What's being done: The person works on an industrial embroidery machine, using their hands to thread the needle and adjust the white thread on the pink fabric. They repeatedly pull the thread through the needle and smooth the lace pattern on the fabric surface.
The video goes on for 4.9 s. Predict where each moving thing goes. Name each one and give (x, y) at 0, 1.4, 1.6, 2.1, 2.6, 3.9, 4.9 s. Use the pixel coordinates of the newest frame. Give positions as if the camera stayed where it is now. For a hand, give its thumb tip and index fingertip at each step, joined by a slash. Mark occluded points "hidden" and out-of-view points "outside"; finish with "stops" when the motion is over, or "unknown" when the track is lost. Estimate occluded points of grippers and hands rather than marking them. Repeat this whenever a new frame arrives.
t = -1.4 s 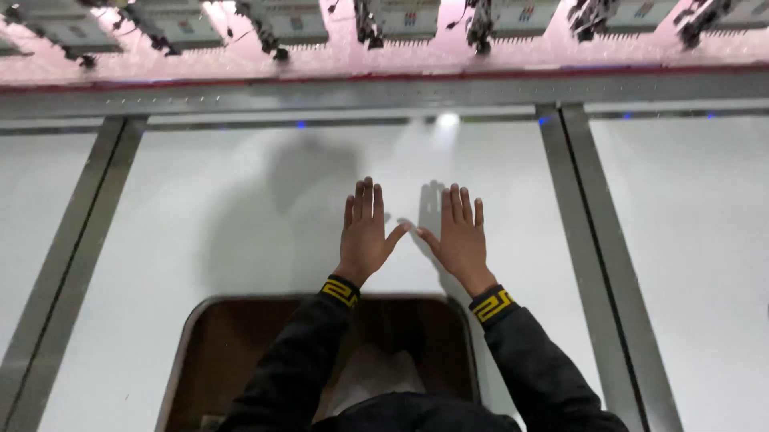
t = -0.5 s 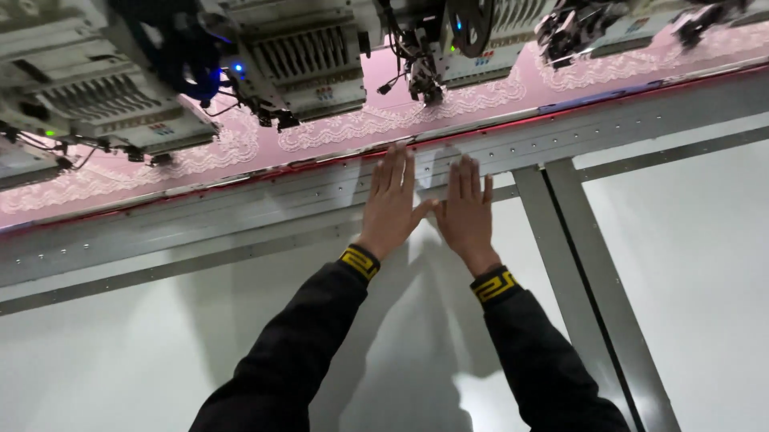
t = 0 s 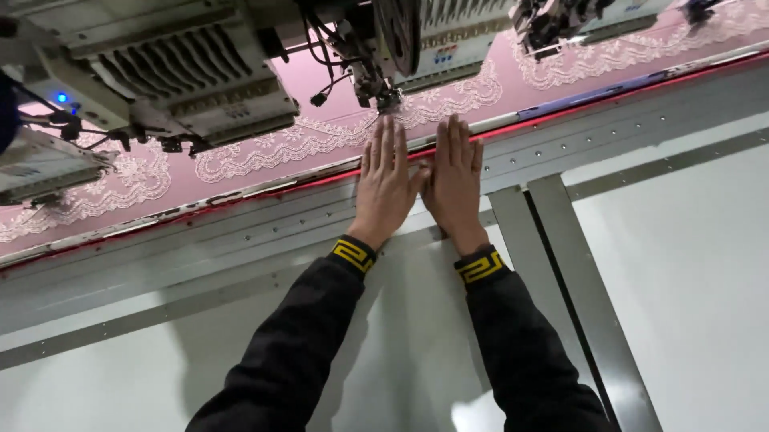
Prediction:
thin white thread: hidden (457, 95) (473, 107) (481, 122) (477, 120) (465, 107) (462, 103)
left hand: (433, 170)/(401, 126) (436, 135)/(442, 122) (457, 123)/(458, 117) (473, 120)/(471, 130) (491, 158)/(488, 164) (469, 146)/(481, 143) (465, 153)/(469, 162)
right hand: (420, 167)/(442, 124) (464, 84)/(456, 91) (479, 92)/(469, 98) (489, 126)/(482, 127) (467, 92)/(455, 94) (458, 86)/(446, 90) (462, 70)/(450, 75)

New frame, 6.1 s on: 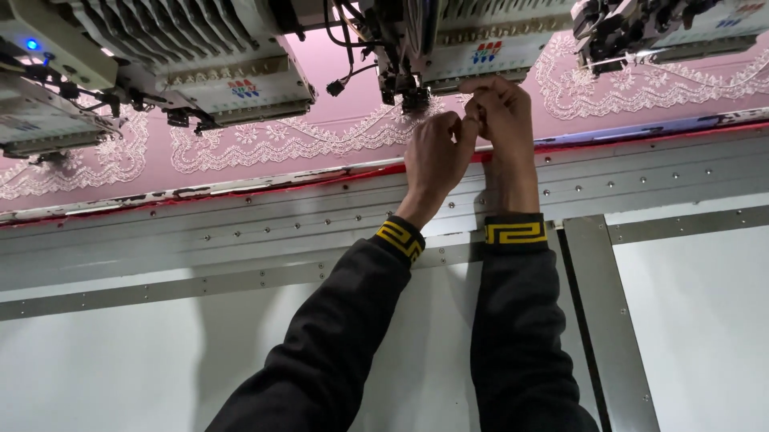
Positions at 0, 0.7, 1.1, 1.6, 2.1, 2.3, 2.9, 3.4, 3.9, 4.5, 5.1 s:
thin white thread: hidden hidden hidden hidden hidden hidden hidden hidden hidden (305, 108) (280, 115)
left hand: (467, 120)/(455, 148) (468, 126)/(456, 146) (461, 138)/(457, 156) (453, 145)/(439, 167) (361, 174)/(351, 176) (337, 182)/(324, 185) (227, 192)/(215, 198) (152, 194)/(139, 199) (172, 184)/(156, 188) (204, 175)/(197, 179) (243, 162)/(237, 158)
right hand: (478, 99)/(461, 90) (473, 97)/(461, 95) (479, 98)/(461, 94) (484, 94)/(466, 92) (379, 161)/(381, 149) (336, 183)/(330, 173) (253, 166)/(238, 156) (183, 165)/(177, 162) (311, 136)/(315, 123) (295, 126)/(305, 129) (279, 119)/(286, 121)

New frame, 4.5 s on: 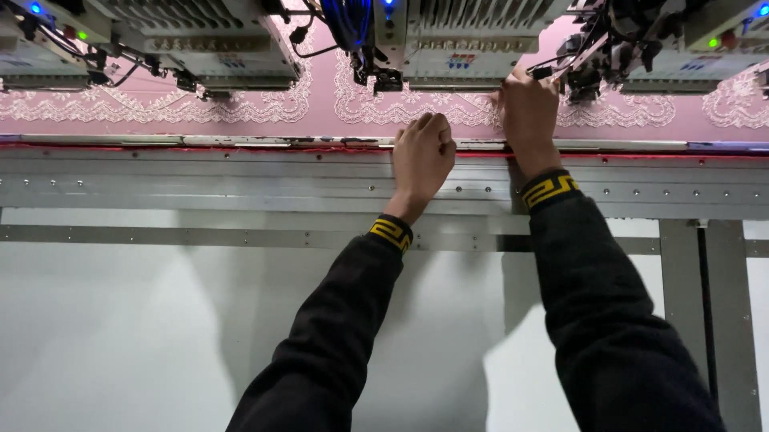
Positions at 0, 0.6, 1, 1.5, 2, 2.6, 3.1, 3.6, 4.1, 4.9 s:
thin white thread: (509, 82) (501, 88) (502, 86) (502, 88) (481, 101) (465, 129) (455, 129) (451, 139) (434, 142) (480, 124)
left hand: (438, 140)/(441, 144) (464, 131)/(468, 127) (463, 131)/(468, 130) (467, 133)/(469, 130) (477, 120)/(482, 91) (468, 135)/(448, 155) (464, 145)/(460, 118) (446, 140)/(454, 138) (412, 121)/(420, 126) (454, 126)/(463, 129)
right hand: (490, 97)/(503, 102) (501, 93)/(503, 95) (508, 99)/(503, 98) (511, 93)/(505, 94) (483, 115)/(477, 113) (478, 122)/(461, 125) (488, 131)/(488, 126) (477, 140)/(480, 146) (447, 149)/(439, 149) (499, 124)/(508, 121)

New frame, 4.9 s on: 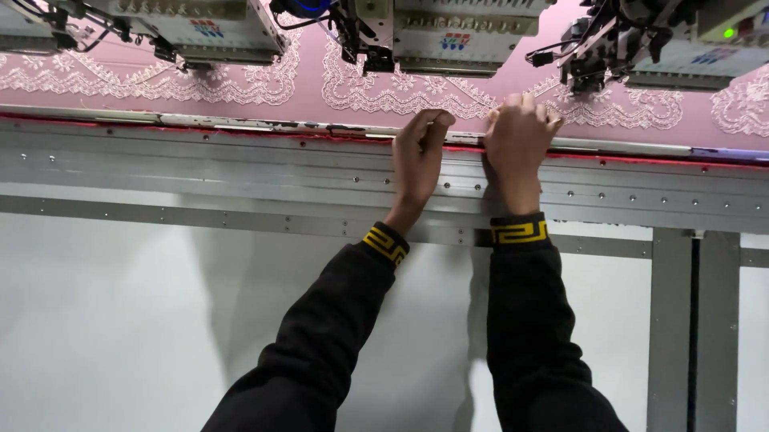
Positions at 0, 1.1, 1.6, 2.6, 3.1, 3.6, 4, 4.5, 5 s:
thin white thread: (475, 116) (503, 121) (513, 115) (493, 117) (497, 131) (488, 241) hidden hidden hidden
left hand: (445, 114)/(454, 118) (484, 118)/(485, 117) (497, 124)/(501, 122) (472, 128)/(473, 131) (492, 130)/(498, 130) (469, 200)/(476, 222) (487, 355)/(492, 339) outside outside
right hand: (496, 119)/(505, 116) (534, 110)/(528, 122) (534, 110)/(523, 108) (521, 114)/(511, 111) (509, 136)/(499, 137) (501, 256)/(495, 259) (477, 365)/(509, 339) outside outside

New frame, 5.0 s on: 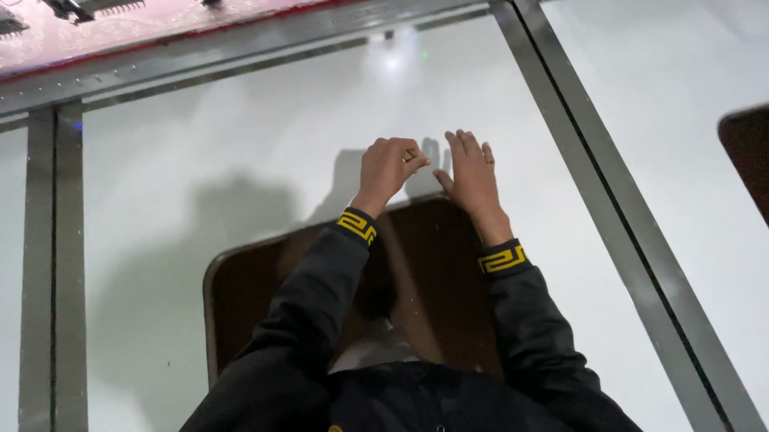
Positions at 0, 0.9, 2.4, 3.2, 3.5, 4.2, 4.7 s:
left hand: (427, 156)/(417, 162) outside outside outside outside outside outside
right hand: (437, 172)/(448, 135) outside outside outside outside outside outside

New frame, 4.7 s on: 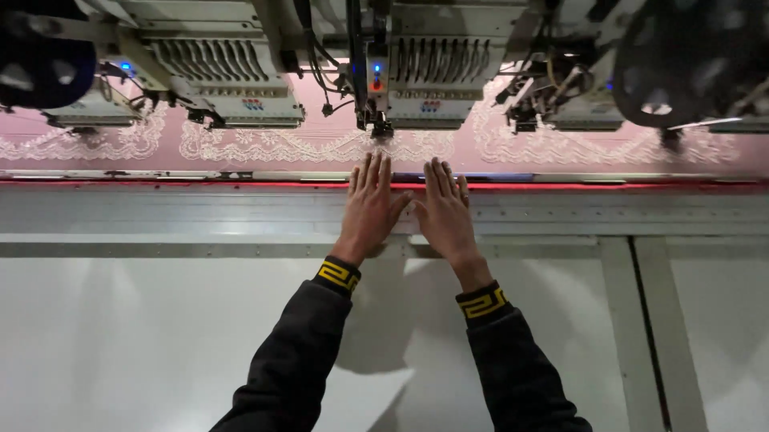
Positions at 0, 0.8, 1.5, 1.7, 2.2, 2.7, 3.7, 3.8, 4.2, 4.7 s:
left hand: (416, 196)/(389, 159) (399, 159)/(391, 133) (391, 156)/(393, 138) (389, 148)/(390, 133) (393, 142)/(390, 130) (391, 142)/(394, 137) (393, 150)/(396, 153) (396, 154)/(398, 156) (401, 177)/(403, 172) (394, 165)/(399, 160)
right hand: (410, 206)/(426, 167) (400, 156)/(401, 139) (412, 163)/(398, 155) (409, 162)/(399, 155) (407, 159)/(401, 152) (409, 159)/(402, 149) (406, 154)/(401, 147) (406, 153)/(400, 147) (407, 147)/(400, 144) (407, 157)/(398, 155)

